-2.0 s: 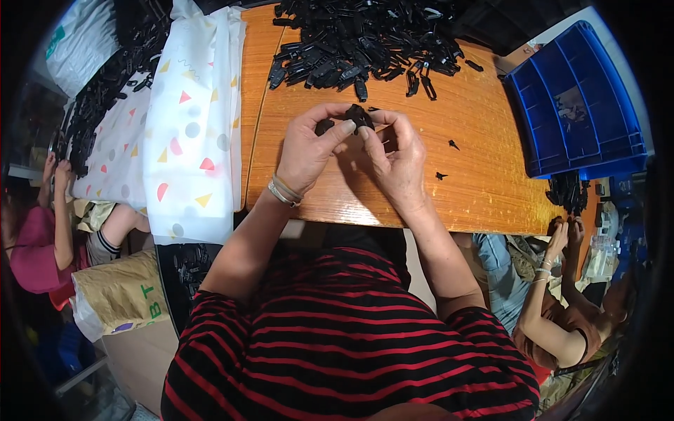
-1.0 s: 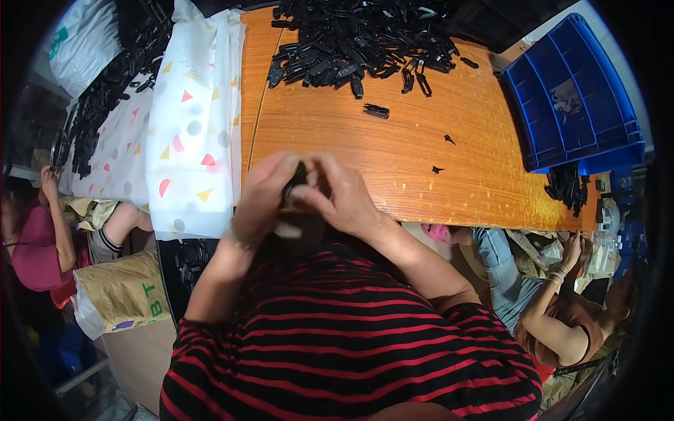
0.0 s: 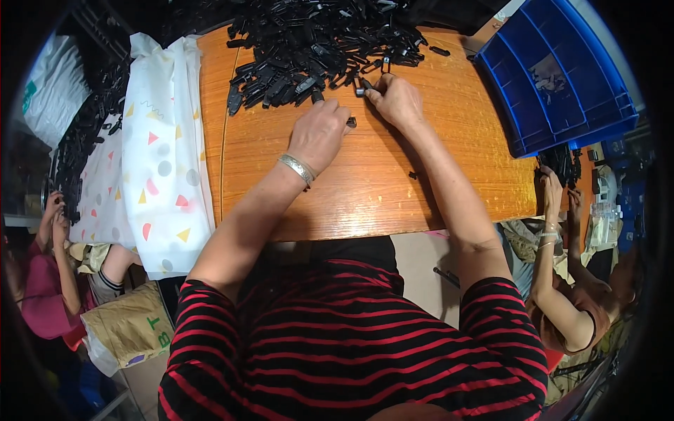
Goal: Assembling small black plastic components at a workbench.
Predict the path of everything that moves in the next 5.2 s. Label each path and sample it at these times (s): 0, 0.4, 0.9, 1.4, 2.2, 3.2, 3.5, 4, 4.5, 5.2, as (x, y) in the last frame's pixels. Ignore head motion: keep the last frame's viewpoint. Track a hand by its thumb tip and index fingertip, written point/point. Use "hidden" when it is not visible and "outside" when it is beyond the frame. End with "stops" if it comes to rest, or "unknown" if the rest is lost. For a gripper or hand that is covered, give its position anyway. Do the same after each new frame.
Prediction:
black plastic clip body: (350, 122) (339, 112) (333, 112) (327, 132) hidden hidden hidden hidden hidden hidden
black plastic clip frame: (361, 86) (365, 99) (336, 118) (328, 141) hidden hidden hidden hidden hidden hidden
black plastic clip frame: hidden (349, 87) (349, 87) (349, 87) (352, 83) (352, 138) (352, 141) (344, 122) (332, 119) (310, 156)
black plastic clip body: hidden hidden hidden hidden hidden (321, 116) (322, 114) (327, 107) (327, 112) (311, 147)
left hand: (345, 130)/(343, 117) (340, 118)/(339, 111) (329, 119)/(328, 106) (329, 128)/(338, 129) (316, 86)/(310, 78) (314, 113)/(307, 109) (320, 118)/(315, 110) (322, 111)/(320, 102) (320, 120)/(322, 107) (301, 131)/(316, 144)
right hand: (367, 90)/(380, 90) (370, 104)/(378, 94) (345, 124)/(347, 107) (331, 148)/(341, 125) (345, 87)/(357, 78) (361, 145)/(365, 132) (360, 149)/(366, 136) (348, 130)/(355, 119) (336, 127)/(340, 110) (300, 163)/(312, 133)

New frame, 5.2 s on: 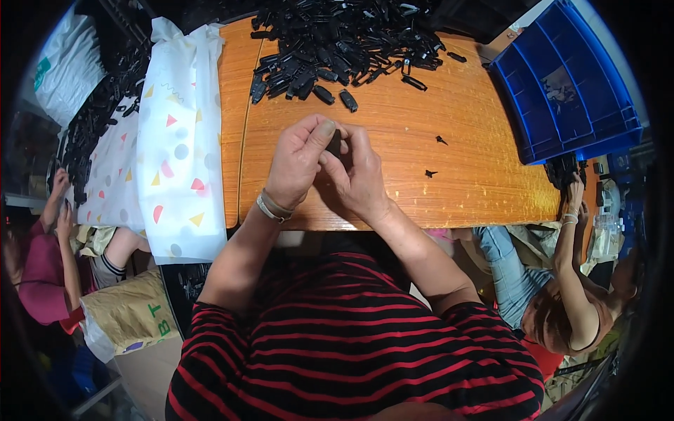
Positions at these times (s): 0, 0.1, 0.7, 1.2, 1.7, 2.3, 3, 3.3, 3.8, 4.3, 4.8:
black plastic clip frame: (414, 82) (414, 82) (407, 77) (353, 116) (353, 118) (349, 126) (318, 162) hidden hidden hidden hidden
black plastic clip body: (337, 126) (337, 126) (329, 129) (332, 119) (340, 122) (338, 120) (316, 152) hidden hidden hidden hidden
black plastic clip frame: (337, 145) (314, 156) hidden hidden hidden hidden hidden hidden hidden hidden hidden
black plastic clip body: (335, 139) (318, 148) hidden hidden hidden hidden hidden hidden hidden hidden hidden
black plastic clip body: (323, 95) (323, 95) (323, 95) (323, 95) (323, 95) (323, 95) (323, 95) (323, 95) (323, 95) (328, 103) (333, 110)
black plastic clip frame: hidden hidden hidden hidden hidden hidden hidden hidden hidden (372, 86) (371, 113)
left hand: (327, 122)/(340, 136) (311, 122)/(324, 137) (331, 135)/(322, 122) (343, 127)/(332, 112) (338, 125)/(338, 115) (336, 129)/(334, 115) (306, 143)/(317, 140) (259, 200)/(267, 201) (230, 210)/(232, 203) (324, 95)/(327, 91) (326, 109)/(334, 106)
right hand: (323, 154)/(336, 125) (330, 156)/(334, 133) (397, 78)/(412, 77) (354, 120)/(361, 107) (351, 122)/(358, 112) (351, 134)/(352, 119) (305, 170)/(311, 137) (283, 216)/(273, 185) (372, 86)/(367, 77) (377, 91)/(371, 80) (372, 120)/(378, 109)

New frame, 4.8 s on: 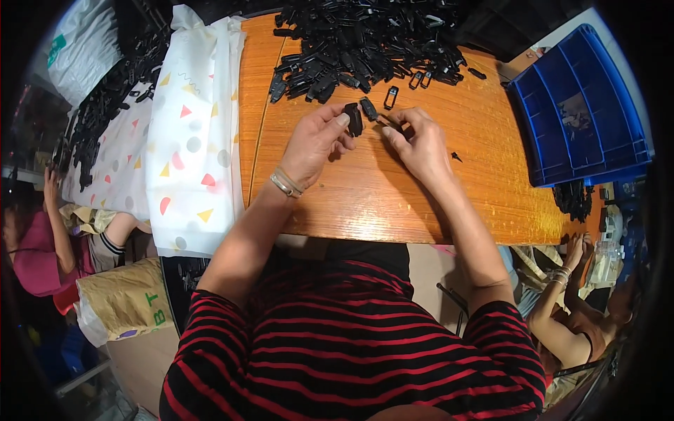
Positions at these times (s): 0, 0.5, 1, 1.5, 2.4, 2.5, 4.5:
black plastic clip body: (368, 108) (368, 108) (368, 108) (369, 107) (365, 114) (364, 114) (348, 147)
black plastic clip frame: (389, 123) (364, 127) hidden hidden hidden hidden hidden
black plastic clip frame: (391, 97) (391, 97) (391, 97) (391, 97) (377, 123) (377, 123) (351, 154)
left hand: (345, 115)/(353, 113) (343, 123)/(352, 109) (346, 137)/(358, 140) (365, 117)/(363, 119) (363, 122)/(363, 112) (363, 122)/(362, 112) (351, 127)/(359, 146)
right hand: (389, 130)/(396, 119) (360, 135)/(365, 121) (338, 163)/(354, 135) (390, 121)/(391, 105) (387, 124)/(376, 119) (386, 123)/(375, 119) (338, 158)/(356, 134)

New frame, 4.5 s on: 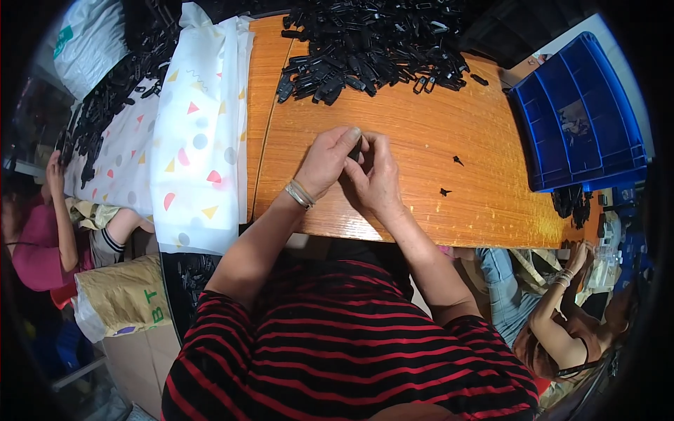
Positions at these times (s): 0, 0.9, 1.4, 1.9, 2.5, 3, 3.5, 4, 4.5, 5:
black plastic clip body: (355, 148) (380, 158) hidden hidden hidden hidden hidden hidden hidden hidden
black plastic clip frame: (357, 156) (385, 163) hidden hidden hidden hidden hidden hidden hidden hidden
black plastic clip body: hidden hidden hidden (343, 125) (350, 133) (347, 129) (339, 129) (341, 133) (343, 137) (332, 163)
black plastic clip frame: hidden hidden hidden hidden (397, 122) (363, 130) (352, 134) (354, 131) (354, 143) (341, 169)
left hand: (358, 129)/(366, 148) (391, 160)/(382, 150) (324, 95)/(324, 78) (343, 126)/(347, 110) (343, 140)/(340, 128) (347, 138)/(346, 129) (337, 135)/(339, 126) (336, 136)/(344, 123) (339, 142)/(340, 125) (319, 149)/(336, 149)
right hand: (344, 158)/(363, 136) (359, 161)/(370, 134) (430, 85)/(424, 72) (406, 123)/(401, 111) (403, 126)/(399, 117) (362, 134)/(363, 122) (360, 130)/(357, 119) (357, 141)/(354, 131) (354, 151)/(356, 136) (329, 174)/(335, 143)

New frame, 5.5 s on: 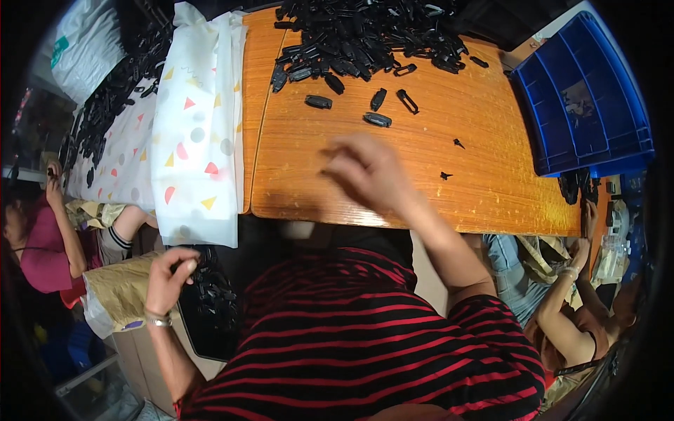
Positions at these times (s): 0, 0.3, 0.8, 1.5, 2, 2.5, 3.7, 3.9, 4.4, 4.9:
black plastic clip body: (377, 119) (377, 119) (377, 119) (377, 119) (377, 119) (382, 122) (352, 106) (355, 106) (354, 109) hidden
black plastic clip body: (318, 101) (318, 101) (321, 108) (326, 113) hidden hidden hidden hidden hidden hidden
black plastic clip frame: (408, 101) (405, 97) (389, 120) (338, 120) hidden hidden hidden hidden hidden hidden
black plastic clip frame: (404, 69) (404, 69) (404, 69) (404, 69) (404, 69) (404, 69) (402, 120) (395, 109) (365, 115) hidden
left hand: (192, 260)/(196, 256) (215, 204)/(214, 197) (317, 110)/(315, 101) (327, 123)/(327, 107) (328, 131)/(339, 132) (374, 115)/(370, 118) (352, 107)/(352, 102) (356, 108)/(354, 98) (352, 118)/(353, 106) (330, 126)/(343, 141)
right hand: (336, 161)/(335, 140) (405, 101)/(411, 90) (389, 120)/(391, 115) (338, 130)/(343, 114) (323, 152)/(337, 123) (397, 105)/(401, 90) (405, 122)/(410, 115) (396, 117)/(403, 108) (366, 123)/(368, 108) (322, 156)/(338, 127)

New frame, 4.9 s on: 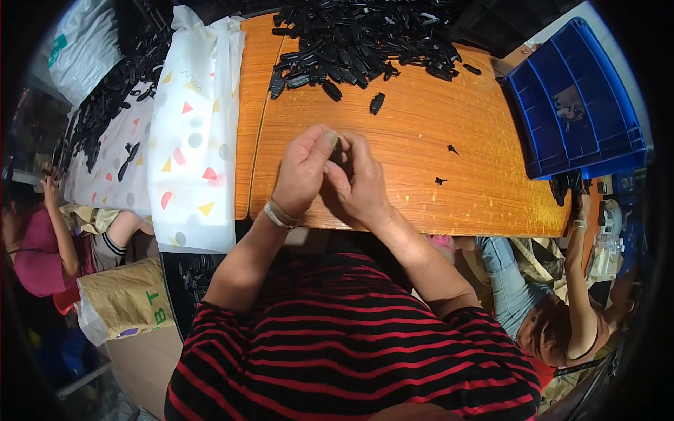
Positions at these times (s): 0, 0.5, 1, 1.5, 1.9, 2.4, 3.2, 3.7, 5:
black plastic clip body: (276, 86) (276, 86) (294, 102) (309, 117) (320, 123) (317, 124) (318, 126) (315, 123) (316, 132)
black plastic clip frame: hidden hidden hidden hidden hidden (413, 111) (413, 111) (413, 111) (384, 142)
left hand: (329, 133)/(341, 147) (193, 265)/(194, 265) (278, 96)/(280, 78) (308, 123)/(311, 110) (319, 130)/(322, 116) (316, 132)/(320, 118) (318, 138)/(322, 123) (316, 130)/(319, 115) (314, 140)/(316, 125)
right hand: (321, 163)/(336, 134) (379, 101)/(384, 93) (383, 81)/(391, 74) (416, 73)/(420, 65) (404, 49)/(422, 37) (394, 60)/(407, 51) (396, 41)/(400, 32) (406, 85)/(404, 65) (387, 150)/(394, 141)

